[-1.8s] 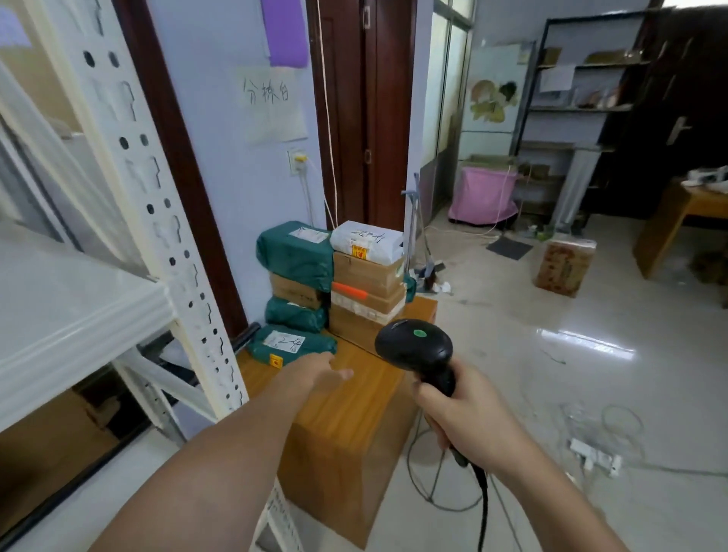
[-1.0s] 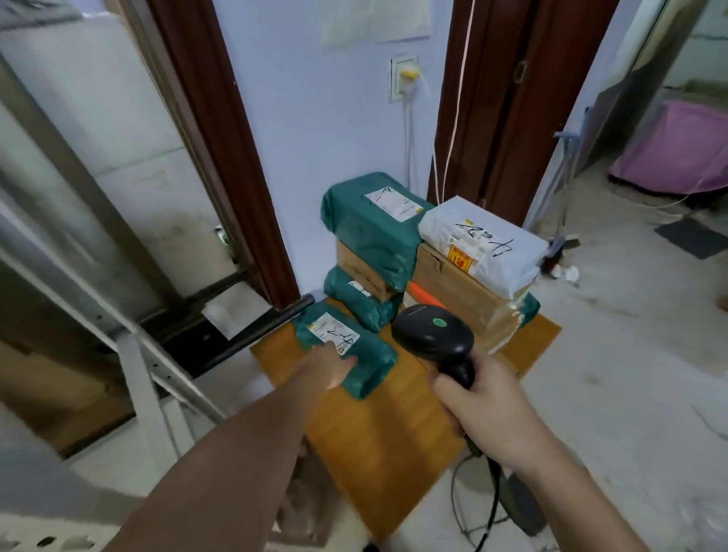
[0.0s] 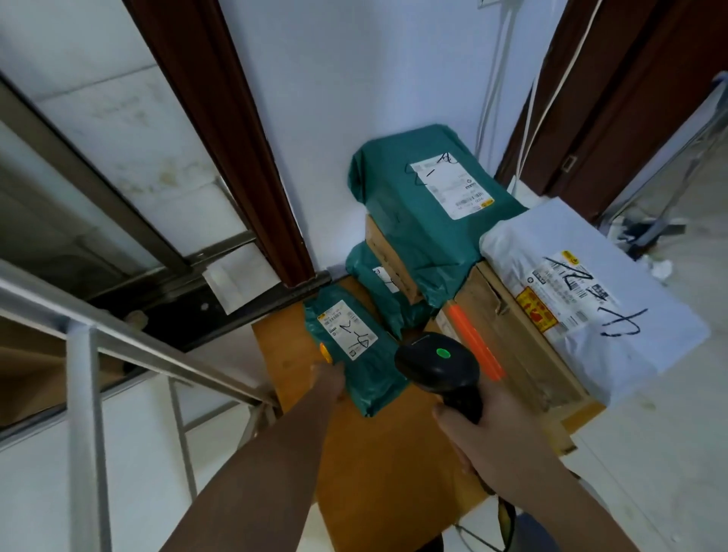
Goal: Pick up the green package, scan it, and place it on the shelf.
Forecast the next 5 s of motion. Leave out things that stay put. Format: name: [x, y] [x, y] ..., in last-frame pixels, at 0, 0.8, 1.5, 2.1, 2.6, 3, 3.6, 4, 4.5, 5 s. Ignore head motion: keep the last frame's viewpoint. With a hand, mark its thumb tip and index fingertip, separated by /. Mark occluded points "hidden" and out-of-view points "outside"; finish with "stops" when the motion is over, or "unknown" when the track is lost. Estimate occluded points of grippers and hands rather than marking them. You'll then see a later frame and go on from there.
black handheld barcode scanner: [446, 373] [434, 377] [390, 345] [385, 380] [443, 542] outside hidden hidden hidden hidden
small green package: [356, 345] [357, 339] [356, 299] [354, 325] [358, 421] outside hidden hidden hidden outside
left hand: [347, 361]/[335, 370] [352, 375]/[346, 368] [357, 372]/[358, 327] [360, 381]/[351, 343] [344, 441]/[355, 433] outside outside unknown
right hand: [436, 411]/[445, 415] [418, 418]/[419, 406] [373, 387]/[374, 385] [367, 423]/[367, 413] outside outside unknown

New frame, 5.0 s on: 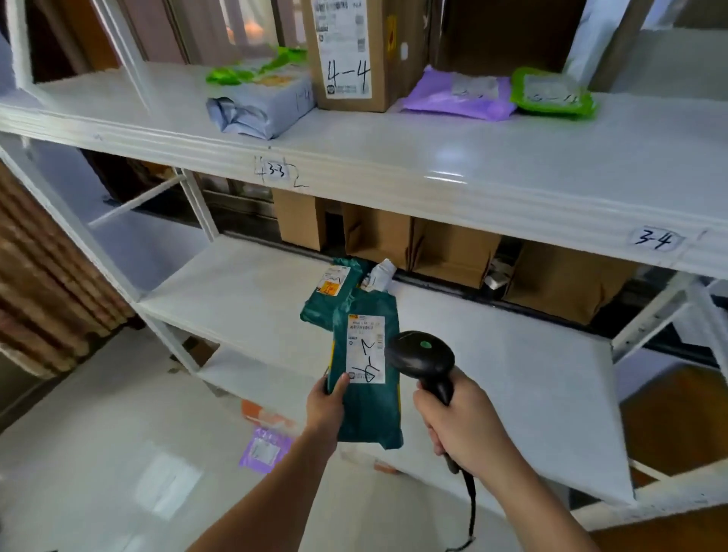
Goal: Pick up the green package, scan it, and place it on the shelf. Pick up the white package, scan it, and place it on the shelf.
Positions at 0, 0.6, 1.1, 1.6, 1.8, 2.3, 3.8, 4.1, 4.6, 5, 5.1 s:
black handheld barcode scanner: [427, 363] [465, 314] [453, 328] [472, 311] [486, 323] outside hidden hidden hidden hidden hidden
small green package: [366, 366] [393, 323] [398, 311] [388, 312] [388, 312] [388, 312] hidden hidden hidden hidden hidden
left hand: [345, 376]/[344, 376] [378, 323]/[371, 328] [380, 306]/[376, 311] [417, 280]/[405, 267] [440, 286]/[432, 266] [629, 472]/[622, 413] outside outside outside outside outside
right hand: [420, 395]/[418, 394] [457, 337]/[455, 333] [444, 348]/[444, 345] [460, 333]/[460, 332] [464, 345]/[465, 342] outside unknown

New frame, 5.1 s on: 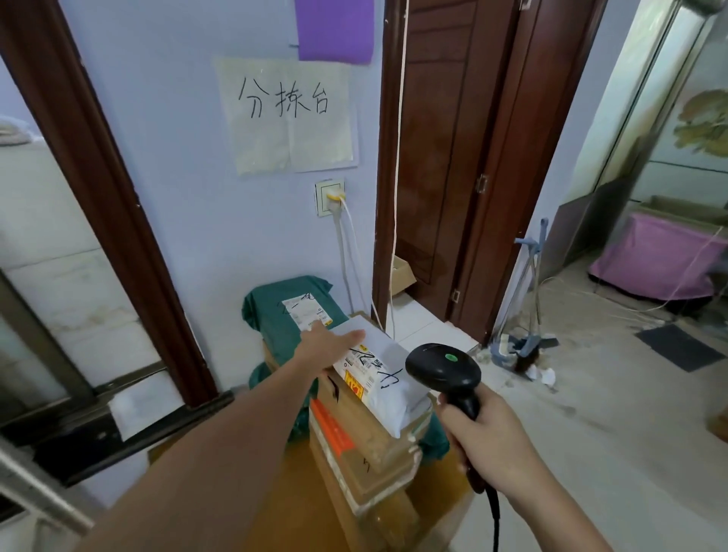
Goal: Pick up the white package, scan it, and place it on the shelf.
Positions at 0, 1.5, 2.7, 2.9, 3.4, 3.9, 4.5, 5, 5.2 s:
black handheld barcode scanner: [450, 377] [422, 379] [406, 382] [414, 380] [414, 378] [410, 382] [428, 396] [442, 404] [448, 406]
white package: [378, 371] [326, 342] [327, 360] [329, 358] [336, 342] [336, 347] [345, 367] [343, 381] [344, 383]
left hand: [365, 329]/[323, 329] [297, 340]/[277, 343] [294, 333]/[290, 361] [300, 336]/[293, 358] [318, 373]/[296, 334] [312, 386]/[298, 333] [322, 404]/[303, 351] [312, 380]/[296, 393] [316, 379]/[307, 400]
right hand: [446, 412]/[444, 410] [414, 414]/[415, 415] [395, 414]/[396, 416] [404, 411]/[405, 414] [405, 410]/[408, 417] [401, 417]/[404, 424] [420, 431]/[421, 438] [432, 439]/[436, 449] [437, 444]/[439, 449]

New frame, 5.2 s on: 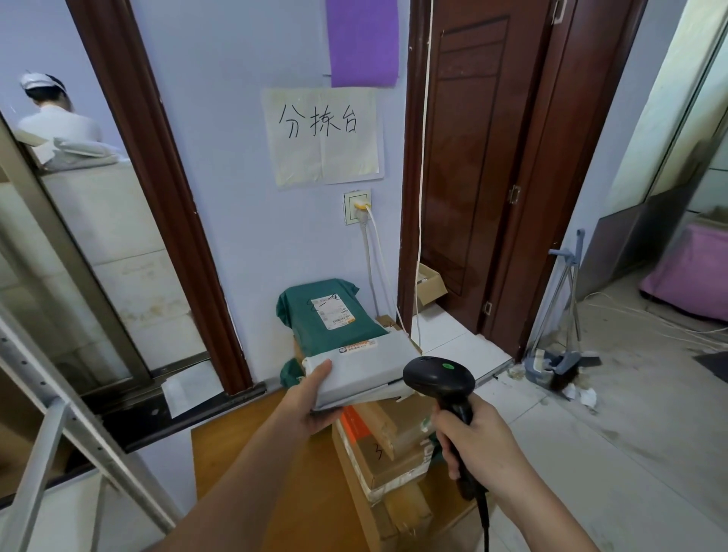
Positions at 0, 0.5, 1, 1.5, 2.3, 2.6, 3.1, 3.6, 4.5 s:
black handheld barcode scanner: [446, 387] [439, 387] [438, 385] [428, 381] [405, 380] [404, 378] [400, 376] [396, 377] [380, 369]
white package: [359, 370] [359, 367] [356, 376] [350, 377] [343, 368] [345, 365] [346, 363] [343, 373] [341, 336]
left hand: [335, 364]/[327, 385] [343, 387]/[324, 353] [322, 367]/[320, 364] [321, 366]/[316, 366] [325, 369]/[319, 358] [318, 360]/[317, 369] [310, 344]/[316, 359] [309, 357]/[318, 372] [300, 331]/[280, 318]
right hand: [435, 420]/[436, 424] [429, 421]/[433, 431] [427, 417]/[431, 427] [418, 413]/[416, 414] [393, 406]/[393, 410] [390, 403]/[391, 410] [388, 403]/[387, 403] [383, 405]/[383, 408] [365, 401]/[364, 406]

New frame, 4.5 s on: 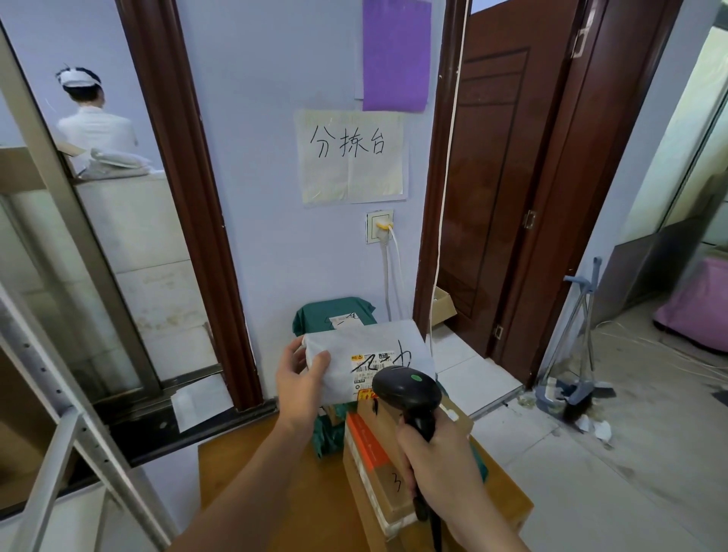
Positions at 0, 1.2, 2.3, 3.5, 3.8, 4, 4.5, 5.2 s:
black handheld barcode scanner: [413, 398] [350, 501] hidden hidden outside outside outside outside
white package: [366, 359] [290, 421] hidden outside outside outside outside outside
left hand: [326, 352]/[305, 337] [225, 447]/[206, 433] unknown
right hand: [397, 431]/[397, 437] outside unknown

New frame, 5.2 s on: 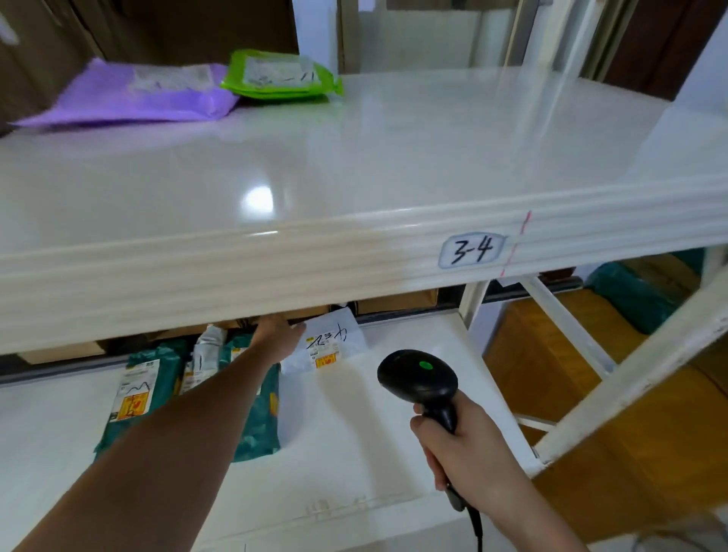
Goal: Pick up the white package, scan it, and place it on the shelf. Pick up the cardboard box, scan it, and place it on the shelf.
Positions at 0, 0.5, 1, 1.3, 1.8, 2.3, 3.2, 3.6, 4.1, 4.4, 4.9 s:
black handheld barcode scanner: [425, 386] outside hidden hidden hidden hidden outside outside outside outside outside
left hand: [302, 327]/[293, 331] [386, 380]/[365, 330] outside/[621, 476] outside outside outside outside outside outside outside outside
right hand: [418, 420]/[416, 416] outside unknown

